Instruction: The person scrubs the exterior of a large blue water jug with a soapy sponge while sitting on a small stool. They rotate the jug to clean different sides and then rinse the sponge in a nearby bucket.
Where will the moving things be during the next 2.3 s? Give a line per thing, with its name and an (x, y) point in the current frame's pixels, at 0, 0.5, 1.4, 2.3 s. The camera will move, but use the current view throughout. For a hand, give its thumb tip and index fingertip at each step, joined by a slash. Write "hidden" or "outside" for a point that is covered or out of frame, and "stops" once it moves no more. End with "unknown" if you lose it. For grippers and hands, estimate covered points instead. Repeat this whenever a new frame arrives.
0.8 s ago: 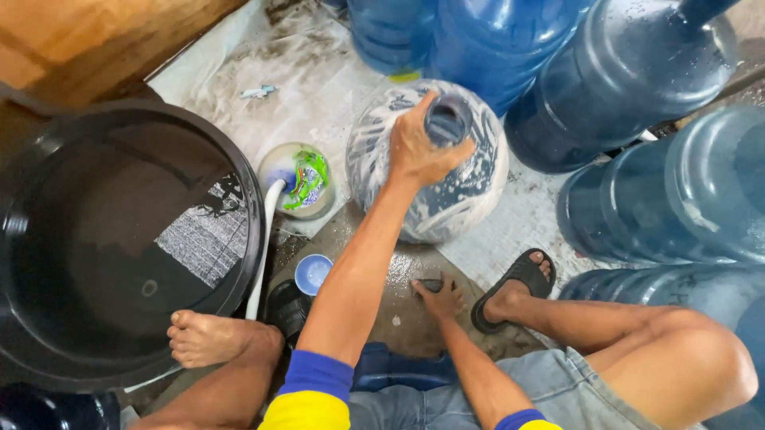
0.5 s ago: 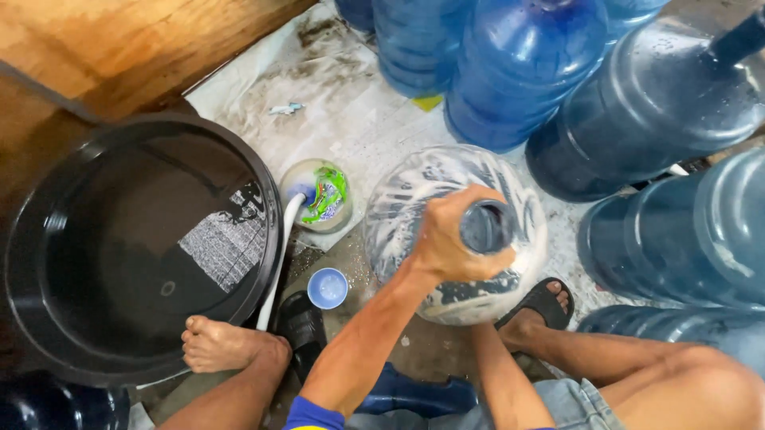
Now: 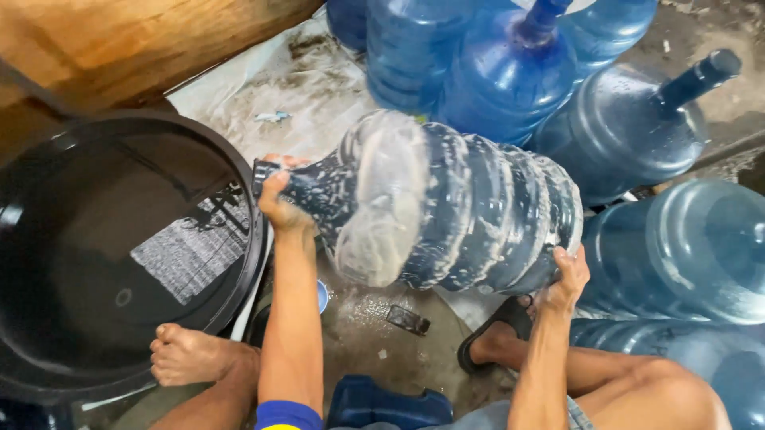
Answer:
soapy blue water jug: (445, 205) (456, 184) (468, 204) (433, 202)
left hand: (287, 173)/(284, 162) (304, 187)/(317, 185) (318, 176)/(327, 175) (309, 246)/(297, 240)
right hand: (555, 245)/(564, 225) (535, 208)/(596, 140) (562, 238)/(609, 193) (453, 199)/(485, 159)

